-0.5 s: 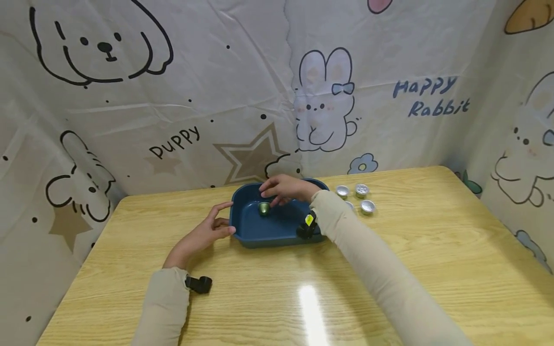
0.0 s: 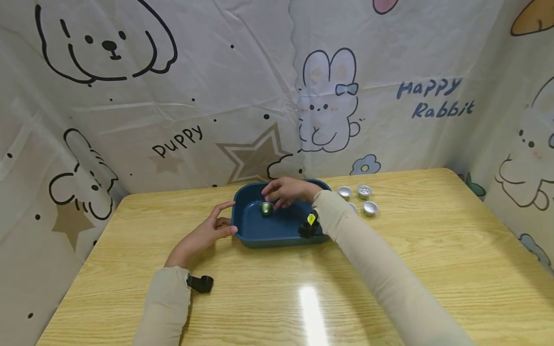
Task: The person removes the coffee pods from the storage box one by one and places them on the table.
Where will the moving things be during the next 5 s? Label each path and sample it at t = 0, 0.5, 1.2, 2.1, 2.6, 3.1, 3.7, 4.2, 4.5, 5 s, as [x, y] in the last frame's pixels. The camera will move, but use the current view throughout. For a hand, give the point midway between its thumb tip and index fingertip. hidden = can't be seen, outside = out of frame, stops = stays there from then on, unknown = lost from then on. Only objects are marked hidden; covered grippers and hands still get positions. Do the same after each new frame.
green coffee pod with silver lid: [266, 208] [266, 208] [265, 209] [261, 212] [262, 214] [263, 215] [264, 205] [275, 199] [287, 197] [307, 191]
right hand: [264, 196] [264, 201] [262, 202] [259, 209] [259, 211] [260, 212] [260, 203] [272, 198] [282, 196] [300, 192]

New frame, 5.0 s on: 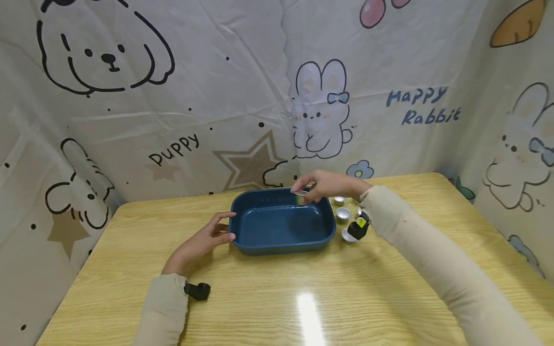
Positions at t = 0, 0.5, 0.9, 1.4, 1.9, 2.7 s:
green coffee pod with silver lid: [301, 196] [318, 197] [332, 204] [352, 210] [370, 222] [374, 233]
right hand: [295, 197] [310, 200] [325, 207] [345, 214] [361, 223] [365, 234]

